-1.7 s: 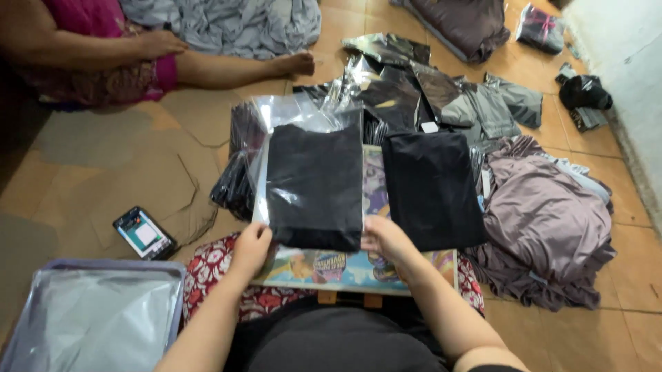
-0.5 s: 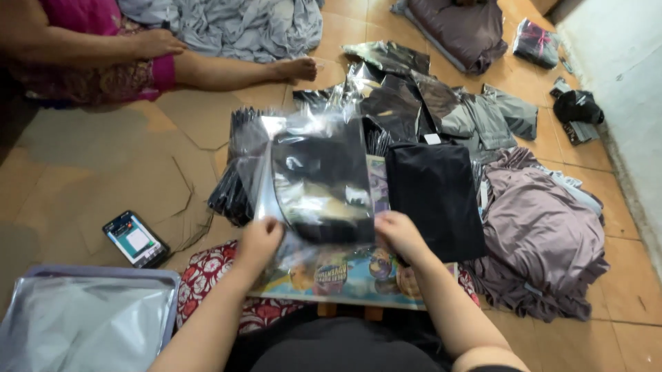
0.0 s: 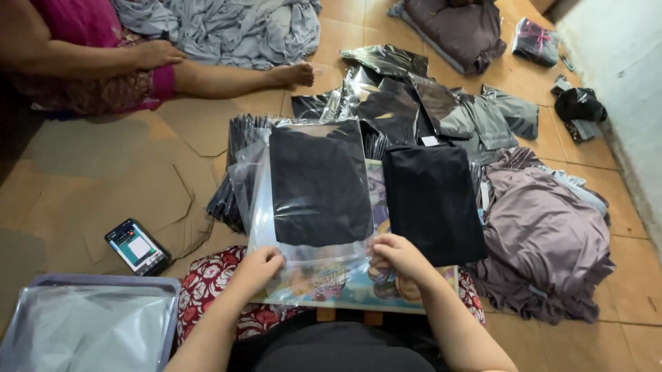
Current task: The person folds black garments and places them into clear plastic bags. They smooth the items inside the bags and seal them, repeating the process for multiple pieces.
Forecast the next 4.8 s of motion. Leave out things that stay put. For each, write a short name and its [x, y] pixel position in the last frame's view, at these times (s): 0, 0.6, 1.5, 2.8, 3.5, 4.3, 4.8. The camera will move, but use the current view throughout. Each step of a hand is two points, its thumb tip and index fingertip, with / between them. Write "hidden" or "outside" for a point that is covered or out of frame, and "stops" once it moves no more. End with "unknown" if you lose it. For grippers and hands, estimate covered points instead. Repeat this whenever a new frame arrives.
folded black garment in clear plastic bag: [320, 188] [321, 190] [330, 223] [337, 229] [338, 230] [329, 220] [328, 220]
left hand: [284, 258]/[284, 267] [304, 262]/[299, 233] [289, 196]/[281, 180] [276, 197]/[284, 185] [272, 209]/[263, 197] [261, 208]/[252, 191] [245, 213]/[248, 208]
right hand: [374, 248]/[368, 246] [375, 243]/[369, 233] [308, 223]/[315, 190] [309, 236]/[335, 195] [310, 247]/[304, 215] [288, 218]/[288, 187] [281, 232]/[269, 200]

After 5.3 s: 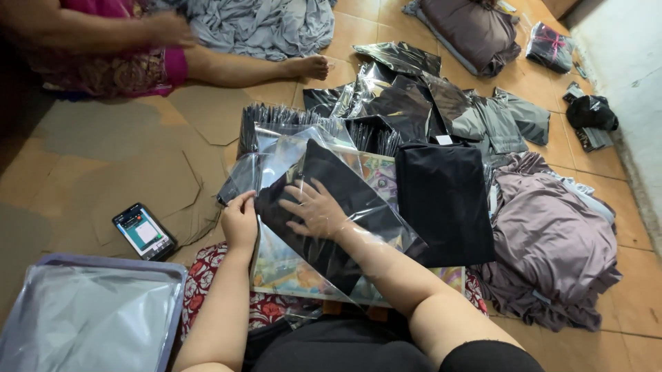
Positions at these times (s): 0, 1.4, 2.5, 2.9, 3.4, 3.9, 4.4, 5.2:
folded black garment in clear plastic bag: [333, 214] [338, 214] [339, 210] [336, 207] [331, 200] [328, 220] [335, 188] [332, 188]
left hand: [251, 199]/[255, 193] [311, 213]/[291, 179] [318, 224]/[292, 176] [297, 185]/[277, 178] [308, 260]/[299, 253] [295, 293]/[286, 302] [296, 252]/[289, 259] [291, 246]/[287, 253]
right hand: [288, 224]/[280, 202] [303, 204]/[317, 164] [393, 290]/[392, 251] [389, 257]/[390, 251] [380, 257]/[380, 268] [374, 285]/[388, 288] [371, 255]/[374, 262] [368, 244]/[375, 254]

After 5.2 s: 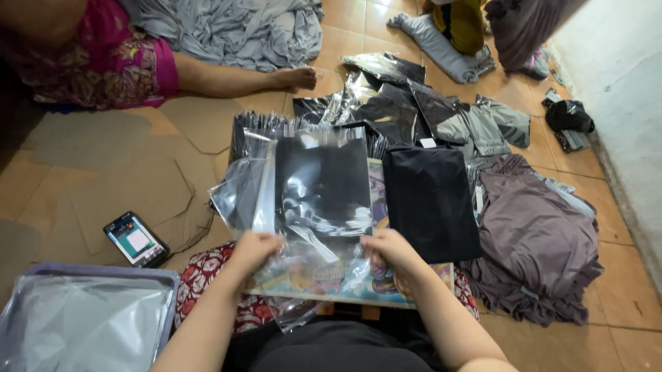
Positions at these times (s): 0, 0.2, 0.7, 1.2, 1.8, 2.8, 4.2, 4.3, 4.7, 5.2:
folded black garment in clear plastic bag: [323, 189] [318, 194] [318, 191] [328, 223] [330, 224] [335, 218] stops
left hand: [284, 246]/[280, 254] [283, 263]/[283, 268] [311, 251]/[305, 250] [370, 278]/[361, 280] [276, 199]/[273, 189] [269, 197]/[273, 188] [256, 198]/[257, 177] [254, 199]/[257, 179] [251, 200]/[254, 184] [282, 208]/[278, 187]
right hand: [359, 243]/[366, 253] [363, 242]/[367, 251] [385, 240]/[381, 245] [306, 219]/[301, 194] [303, 213]/[298, 189] [312, 194]/[296, 176] [297, 205]/[289, 183] [293, 210]/[284, 192] [282, 220]/[273, 208] [281, 231]/[276, 211]

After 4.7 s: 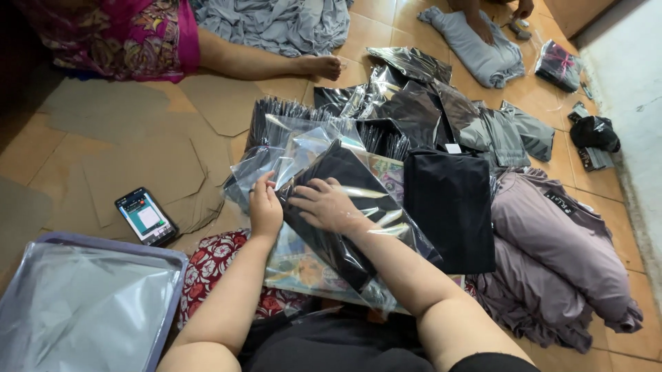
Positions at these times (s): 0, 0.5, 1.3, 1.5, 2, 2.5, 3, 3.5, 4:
left hand: [268, 190]/[273, 174] [300, 202]/[299, 180] [320, 210]/[307, 175] [320, 210]/[307, 176] [321, 214]/[310, 178] [324, 217]/[312, 180] [271, 191]/[265, 189] [267, 191]/[267, 189] [321, 216]/[301, 181]
right hand: [299, 213]/[290, 201] [296, 225]/[292, 203] [317, 193]/[329, 161] [317, 192]/[325, 168] [314, 184]/[326, 149] [316, 193]/[312, 161] [318, 193]/[298, 180] [294, 213]/[283, 181] [306, 211]/[295, 174]

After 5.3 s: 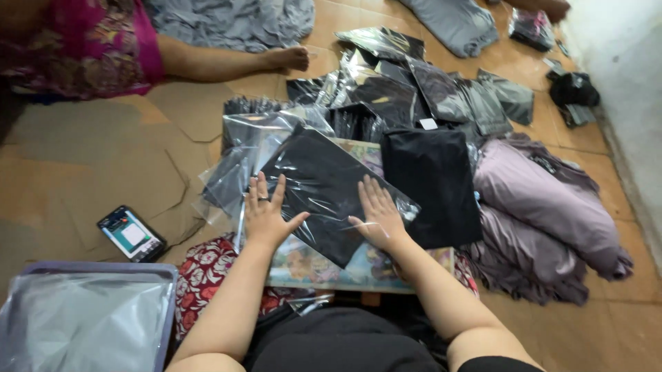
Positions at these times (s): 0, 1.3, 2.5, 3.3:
folded black garment in clear plastic bag: [328, 196] [316, 190] [319, 173] [320, 172]
left hand: [308, 216]/[281, 176] [285, 240]/[267, 224] [347, 234]/[361, 210] [353, 236]/[363, 209]
right hand: [348, 219]/[361, 184] [354, 249]/[353, 253] [345, 253]/[347, 252] [396, 302]/[400, 305]

